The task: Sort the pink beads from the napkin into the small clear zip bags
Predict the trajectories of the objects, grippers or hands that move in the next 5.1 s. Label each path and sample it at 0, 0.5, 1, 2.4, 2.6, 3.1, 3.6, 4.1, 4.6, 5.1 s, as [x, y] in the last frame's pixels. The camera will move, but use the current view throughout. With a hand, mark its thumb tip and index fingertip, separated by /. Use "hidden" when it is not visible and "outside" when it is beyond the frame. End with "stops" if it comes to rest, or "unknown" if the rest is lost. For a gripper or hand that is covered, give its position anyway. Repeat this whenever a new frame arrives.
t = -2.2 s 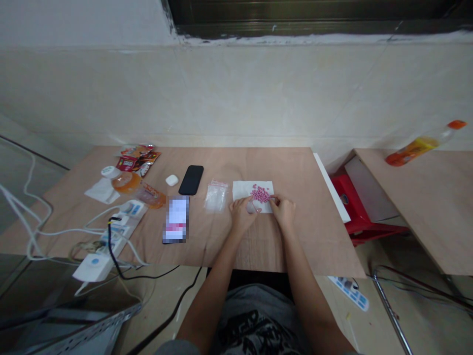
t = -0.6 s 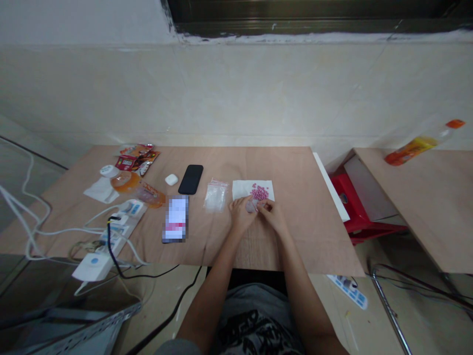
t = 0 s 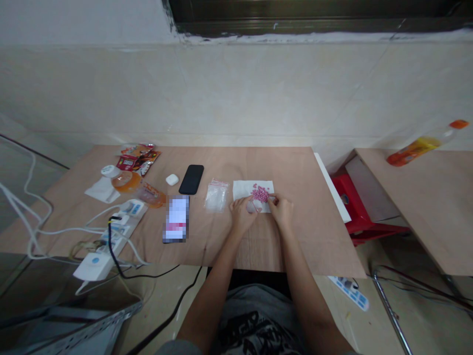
small clear zip bag: [253, 206] [253, 206] [253, 207] [253, 207] [254, 207] [253, 206] [253, 207] [251, 207] [253, 206] [256, 222]

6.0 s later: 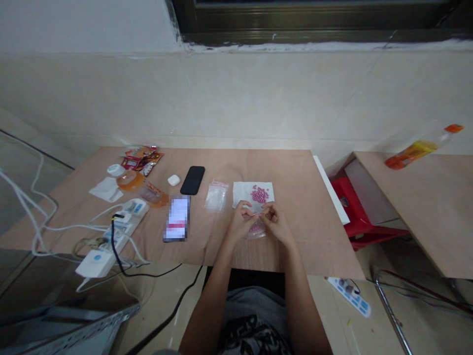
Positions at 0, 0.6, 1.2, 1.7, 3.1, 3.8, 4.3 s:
small clear zip bag: [256, 224] [257, 223] [258, 225] [257, 225] [250, 172] stops
small clear zip bag: [217, 197] [217, 197] [217, 197] [217, 197] hidden [218, 190] [227, 195]
left hand: [260, 216]/[252, 208] [256, 216]/[255, 209] [250, 217]/[247, 207] [255, 218]/[253, 207] [242, 163]/[245, 153] [226, 191]/[209, 185] [234, 196]/[223, 188]
right hand: [260, 215]/[262, 210] [262, 215]/[266, 210] [264, 214]/[266, 209] [262, 216]/[264, 212] [268, 210]/[266, 212] stops

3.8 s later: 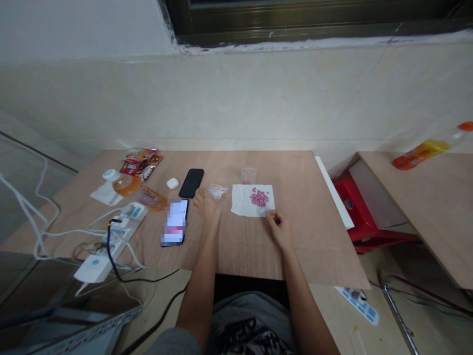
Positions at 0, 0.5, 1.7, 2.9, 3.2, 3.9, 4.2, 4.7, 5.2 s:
small clear zip bag: [217, 193] [225, 199] [247, 204] stops
left hand: [224, 195]/[207, 188] [232, 200]/[222, 192] [253, 209]/[247, 194] stops
right hand: [267, 214]/[266, 217] [268, 214]/[267, 215] [258, 197]/[257, 197] [258, 188]/[254, 187] [257, 188]/[254, 190] [254, 200]/[251, 200] [255, 200]/[251, 198] [258, 189]/[253, 188] [257, 189]/[253, 190]

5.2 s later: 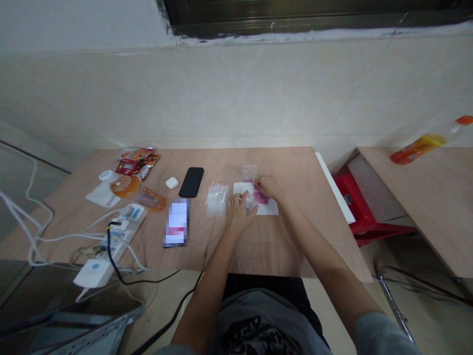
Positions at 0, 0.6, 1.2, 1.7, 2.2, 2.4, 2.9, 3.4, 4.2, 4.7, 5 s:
right hand: [258, 187]/[254, 188] [260, 187]/[256, 188] [254, 198]/[252, 198] [260, 188]/[255, 187] [256, 188]/[254, 189] [257, 188]/[254, 189] [253, 198]/[251, 199] [261, 198]/[259, 201] [268, 205]/[269, 204] [268, 203]/[267, 203] [262, 203]/[261, 206]

